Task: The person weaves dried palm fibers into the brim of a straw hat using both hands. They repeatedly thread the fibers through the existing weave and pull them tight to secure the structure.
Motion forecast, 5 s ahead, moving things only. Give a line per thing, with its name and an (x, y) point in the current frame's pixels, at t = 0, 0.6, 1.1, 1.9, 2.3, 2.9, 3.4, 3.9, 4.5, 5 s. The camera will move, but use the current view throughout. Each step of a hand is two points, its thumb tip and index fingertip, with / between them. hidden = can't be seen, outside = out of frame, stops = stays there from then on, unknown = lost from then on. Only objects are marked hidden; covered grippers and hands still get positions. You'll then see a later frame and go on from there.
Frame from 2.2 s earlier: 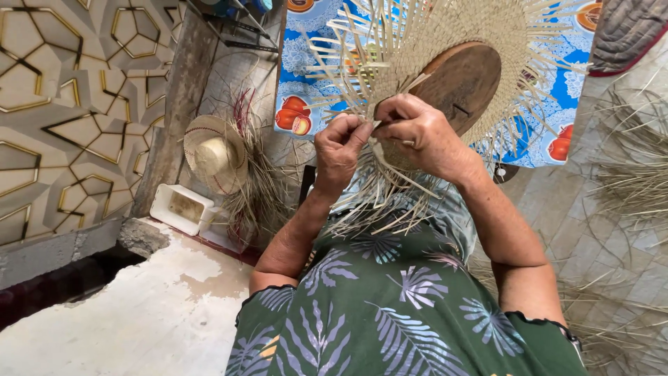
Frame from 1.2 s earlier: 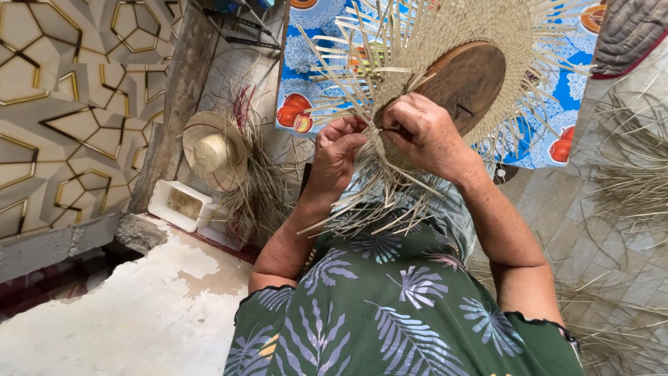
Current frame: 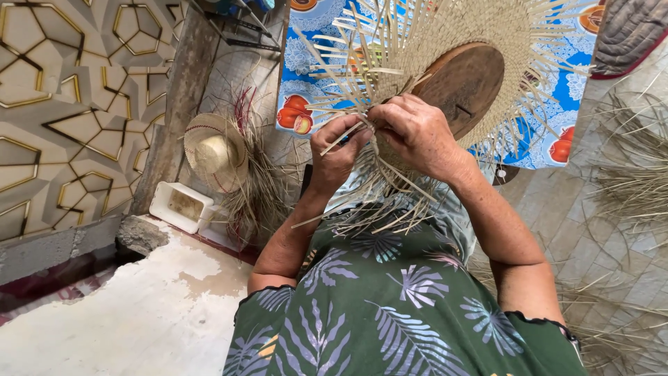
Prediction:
left hand: (370, 128)/(367, 122) (358, 116)/(369, 124) (371, 126)/(369, 121) (373, 128)/(371, 123) (372, 125)/(372, 124) (374, 134)/(366, 136) (373, 130)/(370, 131) stops
right hand: (376, 128)/(371, 119) (381, 132)/(378, 137) (380, 133)/(381, 118) (377, 127)/(373, 117) (374, 128)/(370, 118) (368, 111)/(365, 117) (372, 113)/(373, 112) (379, 121)/(378, 124) (378, 116)/(379, 121) (386, 119)/(385, 116)

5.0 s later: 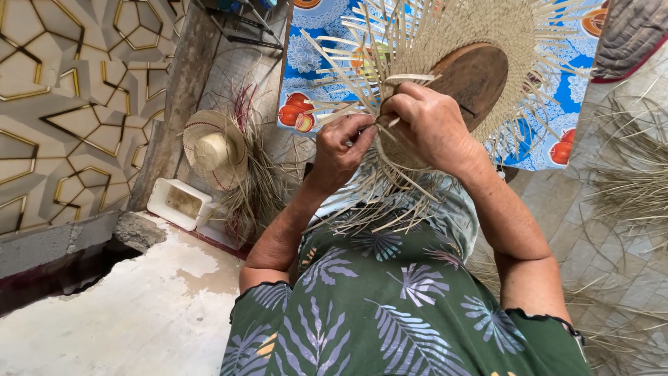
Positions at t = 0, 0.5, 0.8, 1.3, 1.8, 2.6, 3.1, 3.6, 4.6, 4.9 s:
left hand: (377, 126)/(376, 122) (375, 126)/(376, 122) (373, 125)/(376, 121) (369, 123)/(378, 118) (378, 125)/(377, 127) (375, 119)/(376, 126) (374, 121)/(378, 124) (377, 119)/(374, 130) (353, 106)/(362, 106) (355, 114)/(360, 120)
right hand: (390, 117)/(389, 115) (386, 117)/(393, 115) (384, 115)/(393, 113) (385, 116)/(393, 114) (397, 103)/(407, 99) (383, 128)/(382, 129) (376, 108)/(372, 112) (390, 105)/(388, 108) (386, 99)/(387, 103) (387, 101)/(387, 102)

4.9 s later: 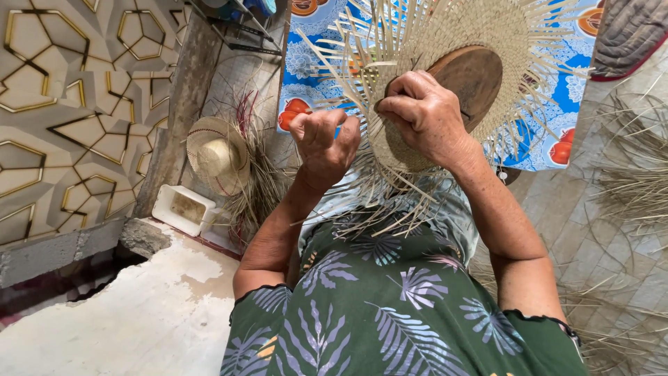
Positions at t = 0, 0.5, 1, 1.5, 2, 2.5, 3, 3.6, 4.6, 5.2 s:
left hand: (348, 119)/(353, 125) (365, 122)/(363, 124) (361, 124)/(362, 123) (369, 125)/(368, 124) (367, 119)/(365, 129) (365, 123)/(365, 131) (367, 123)/(367, 130) (367, 126)/(364, 125) (364, 118)/(363, 124) (360, 116)/(359, 118)
right hand: (379, 106)/(379, 107) (379, 106)/(379, 106) (382, 108)/(385, 111) (382, 109)/(384, 111) (380, 108)/(384, 113) (370, 122)/(374, 121) (371, 118)/(371, 117) (368, 106)/(372, 106) (374, 106)/(390, 102) (375, 105)/(386, 102)

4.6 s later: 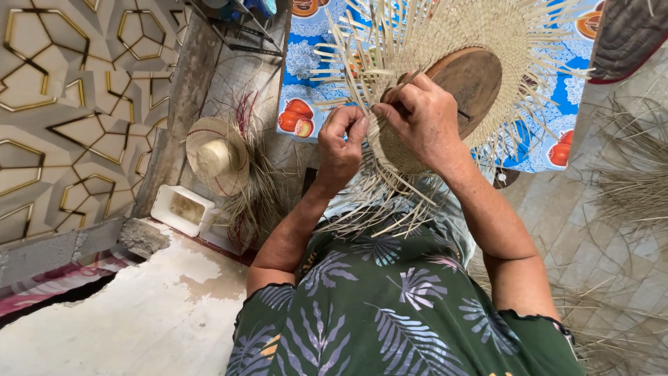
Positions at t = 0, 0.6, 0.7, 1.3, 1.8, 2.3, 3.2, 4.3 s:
right hand: (374, 106)/(390, 102) (376, 105)/(387, 102) (376, 106)/(387, 102) (378, 107)/(387, 102) (388, 91)/(405, 91) (381, 114)/(374, 110) (378, 118)/(378, 119) (363, 112)/(367, 105)

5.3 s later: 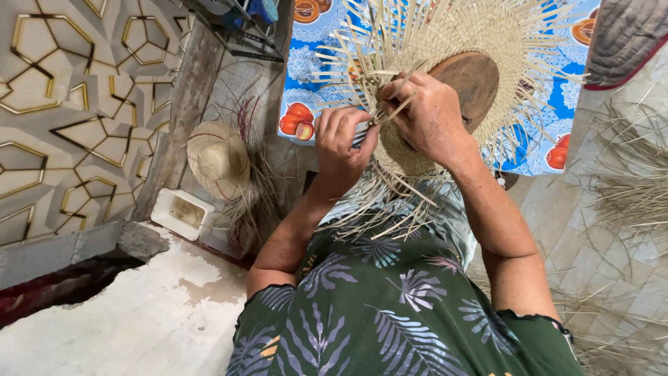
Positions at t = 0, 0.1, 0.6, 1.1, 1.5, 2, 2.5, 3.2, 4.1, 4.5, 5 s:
left hand: (376, 123)/(367, 119) (374, 120)/(370, 119) (366, 113)/(366, 116) (360, 114)/(361, 111) (364, 114)/(363, 119) (370, 120)/(360, 129) stops
right hand: (383, 102)/(384, 98) (384, 101)/(385, 99) (379, 101)/(392, 101) (379, 96)/(395, 99) (380, 97)/(394, 99) (380, 95)/(395, 100) (381, 94)/(394, 97) (382, 124)/(378, 127) (380, 102)/(379, 105) (367, 117)/(373, 109) (375, 121)/(389, 122)

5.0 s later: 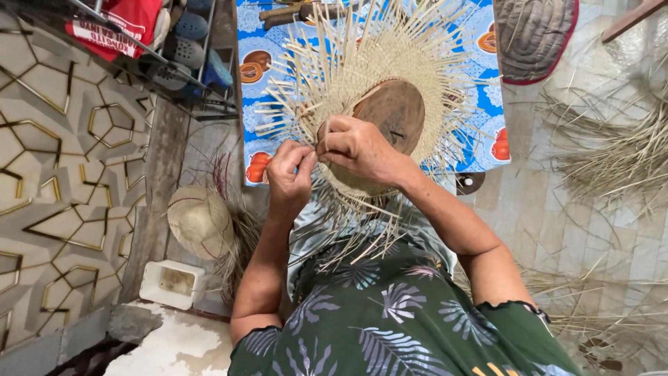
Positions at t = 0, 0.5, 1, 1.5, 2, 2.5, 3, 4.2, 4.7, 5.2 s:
left hand: (315, 151)/(317, 159) (311, 149)/(307, 148) (309, 149)/(309, 147) (314, 152)/(310, 150) (313, 147)/(307, 147) (300, 140)/(306, 146) (311, 147)/(310, 150) (313, 145)/(310, 156) (311, 145)/(307, 155) (312, 144)/(310, 140)
right hand: (316, 155)/(329, 153) (324, 164)/(323, 165) (306, 145)/(310, 141) (315, 138)/(315, 133) (315, 138)/(324, 135) (318, 135)/(328, 130) (317, 135)/(327, 131) (325, 123)/(339, 121) (340, 126)/(338, 130) (324, 131)/(318, 135)

